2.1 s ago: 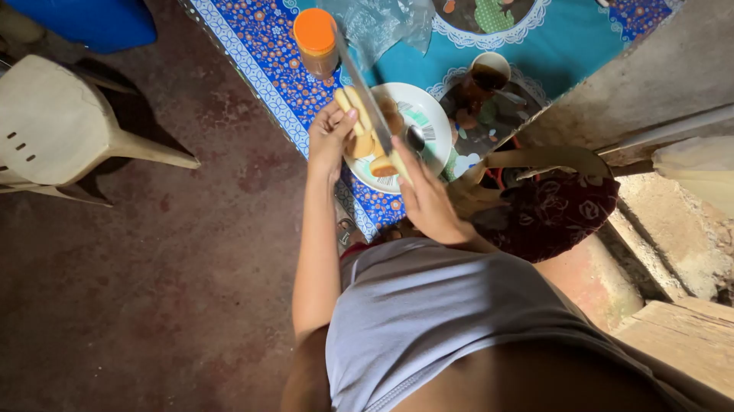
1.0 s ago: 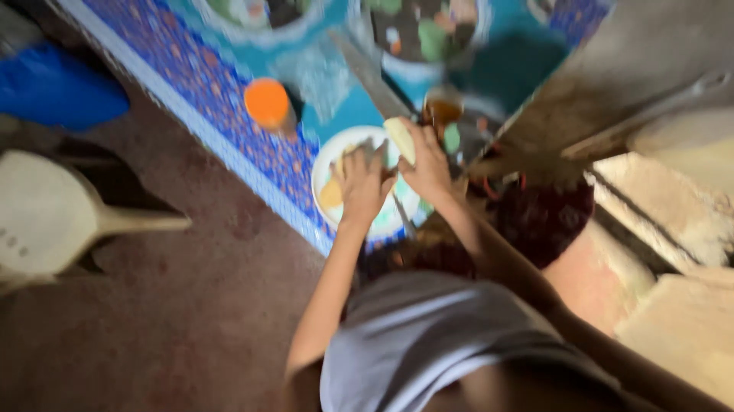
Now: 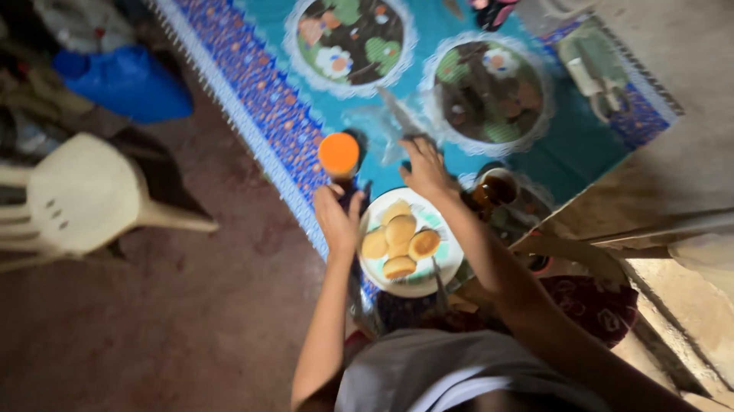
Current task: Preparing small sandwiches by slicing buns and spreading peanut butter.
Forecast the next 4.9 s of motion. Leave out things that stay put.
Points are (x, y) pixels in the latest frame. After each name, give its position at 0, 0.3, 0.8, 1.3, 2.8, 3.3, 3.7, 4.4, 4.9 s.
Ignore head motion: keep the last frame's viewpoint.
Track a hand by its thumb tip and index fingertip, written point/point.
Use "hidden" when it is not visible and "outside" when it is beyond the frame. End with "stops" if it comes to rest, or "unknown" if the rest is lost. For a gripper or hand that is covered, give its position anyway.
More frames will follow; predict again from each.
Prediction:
large knife with cream handle: (404, 124) (423, 139) stops
peanut butter jar: (342, 172) (335, 177) (323, 214) (270, 289) outside outside outside outside outside
orange jar lid: (338, 152) (333, 161) (328, 189) (270, 265) outside outside outside outside outside
yellow plastic seal strip: hidden hidden (345, 188) (318, 215) (269, 322) (290, 339) (302, 323) (289, 316) (288, 344)
left hand: (360, 197)/(342, 194) (325, 197)/(299, 173) (349, 236)/(314, 185) (334, 246)/(283, 240) (298, 344)/(223, 337) (307, 386)/(235, 336) (325, 373)/(266, 337) (294, 380)/(215, 362) (298, 392)/(202, 372)
right hand: (404, 170)/(404, 139) (336, 191)/(356, 145) (356, 207)/(347, 163) (308, 253)/(307, 201) (301, 348)/(269, 293) (324, 384)/(262, 345) (316, 354)/(273, 309) (309, 351)/(278, 319) (342, 372)/(276, 332)

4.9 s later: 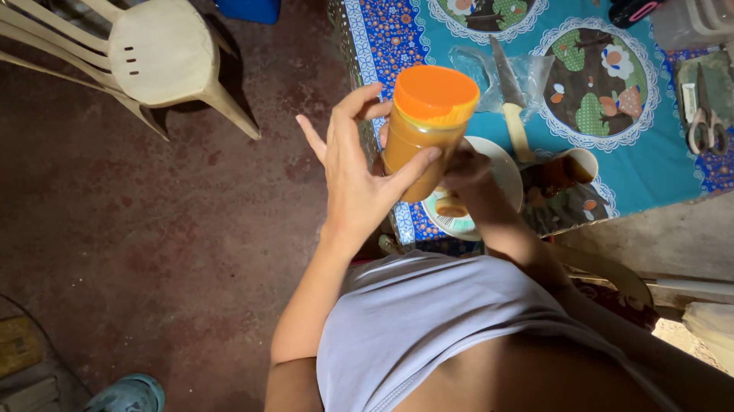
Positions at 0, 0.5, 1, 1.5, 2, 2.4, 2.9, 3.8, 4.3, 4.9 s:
peanut butter jar: (422, 145) (423, 144) (425, 142) (418, 147) (413, 137) (413, 133) (419, 126) (389, 174) (431, 131) (474, 126)
orange jar lid: (436, 93) (434, 90) (420, 101) (407, 113) (407, 100) (412, 96) (413, 93) (362, 168) (447, 97) (488, 101)
yellow plastic seal strip: (434, 118) (430, 115) (431, 133) (417, 146) (411, 126) (411, 119) (411, 124) (380, 114) (349, 162) (390, 123)
left hand: (435, 154)/(377, 88) (445, 150)/(377, 91) (421, 142)/(415, 126) (377, 143)/(378, 134) (385, 133)/(382, 126) (393, 122)/(384, 116) (403, 147)/(405, 134) (368, 92)/(379, 87) (313, 161)/(316, 158) (364, 135)/(365, 130)
right hand: (457, 174)/(399, 130) (438, 178)/(398, 114) (416, 181)/(410, 101) (398, 176)/(403, 105) (381, 161)/(404, 110) (388, 155)/(406, 109) (387, 146)/(411, 102) (373, 199)/(375, 145) (410, 156)/(415, 125) (438, 152)/(464, 116)

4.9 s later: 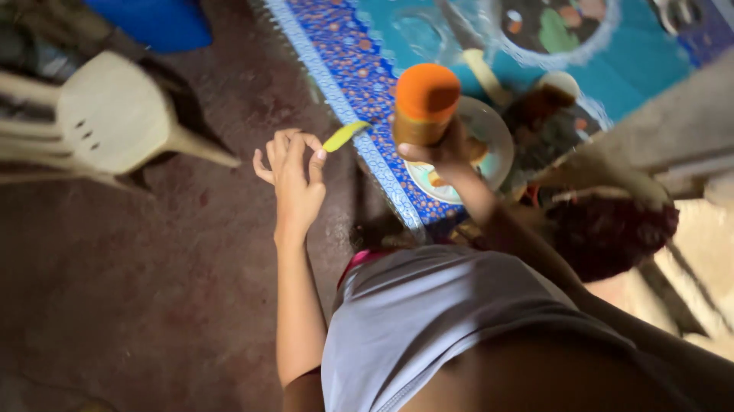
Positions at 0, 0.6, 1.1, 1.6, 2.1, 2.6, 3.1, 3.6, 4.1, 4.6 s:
peanut butter jar: (422, 119) (397, 99) (403, 115) (421, 100) stops
orange jar lid: (428, 90) (399, 77) (408, 97) (416, 83) stops
yellow plastic seal strip: (344, 135) (356, 134) (364, 132) (480, 174) (658, 309) outside outside hidden hidden hidden
left hand: (322, 155)/(320, 150) (340, 157)/(342, 151) (345, 153)/(347, 144) (455, 188)/(455, 182) (639, 313)/(644, 305) outside outside outside/(728, 316) (700, 277)/(699, 289) (577, 272)/(648, 279)
right hand: (404, 145)/(421, 99) (369, 114)/(414, 72) (380, 130)/(439, 96) (474, 205)/(475, 193) (631, 316)/(623, 309) outside outside (712, 321)/(712, 311) outside (634, 332)/(608, 283)

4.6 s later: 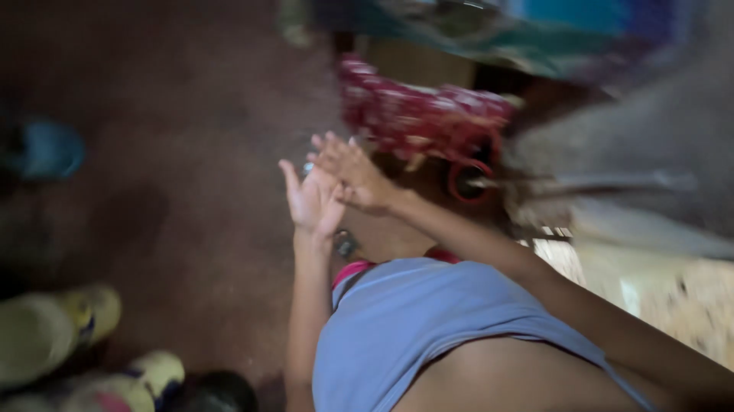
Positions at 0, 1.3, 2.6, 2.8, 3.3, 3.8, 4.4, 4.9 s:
peanut butter jar: outside outside (10, 21) (26, 30) (45, 30) (41, 28) (36, 20) (62, 22)
left hand: (278, 161)/(332, 137) (143, 168)/(78, 153) (83, 13)/(29, 16) (89, 21)/(36, 12) (108, 33)/(41, 14) (100, 35)/(50, 17) (91, 36)/(19, 10) (118, 41)/(31, 21)
right hand: (335, 195)/(313, 157) (80, 123)/(69, 111) (40, 34)/outside (49, 33)/outside (46, 45)/outside (28, 21)/outside (126, 17)/outside (195, 24)/outside

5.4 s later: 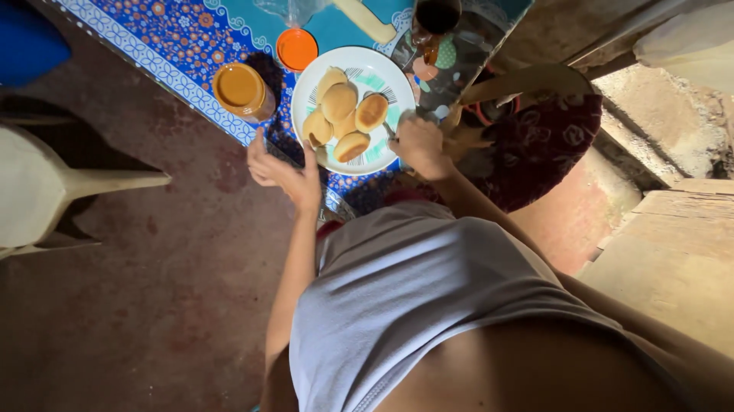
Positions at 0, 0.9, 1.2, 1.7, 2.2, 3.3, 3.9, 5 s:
peanut butter jar: (244, 94) (244, 94) (265, 133) (263, 138) (265, 136) stops
metal spoon: (391, 133) (333, 101) (273, 118) hidden hidden hidden (237, 151) hidden
left hand: (310, 141)/(259, 132) (287, 155)/(224, 154) (299, 151)/(223, 140) (290, 148)/(235, 133) (288, 149)/(236, 133) (287, 150)/(236, 135) stops
right hand: (388, 143)/(403, 130) (368, 115)/(358, 104) (309, 112)/(298, 108) (242, 143)/(246, 143) (246, 151)/(250, 154) (255, 142)/(255, 149) (228, 144)/(240, 147) (256, 136)/(254, 146)

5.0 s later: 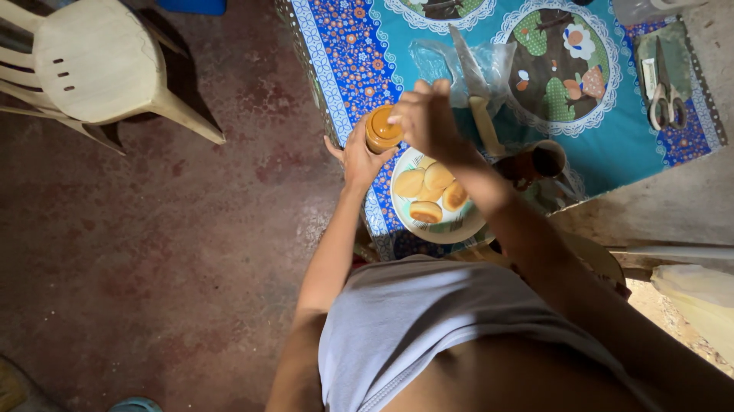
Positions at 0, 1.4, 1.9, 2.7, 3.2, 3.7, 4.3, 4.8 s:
peanut butter jar: (384, 130) (382, 132) (385, 132) (384, 130) (384, 127) (384, 123) (384, 116) (384, 115)
metal spoon: hidden hidden (390, 120) (390, 118) (391, 117) (406, 110) (425, 102) (430, 108)
left hand: (398, 151)/(371, 114) (397, 151)/(372, 115) (398, 152)/(370, 116) (399, 149)/(372, 113) (398, 149)/(372, 110) (402, 148)/(362, 106) (397, 153)/(355, 117) (392, 141)/(362, 111)
right hand: (402, 119)/(395, 125) (391, 126)/(387, 128) (399, 114)/(401, 121) (401, 124)/(395, 128) (408, 109)/(404, 116) (428, 107)/(422, 111) (442, 99)/(440, 99) (460, 114)/(458, 112)

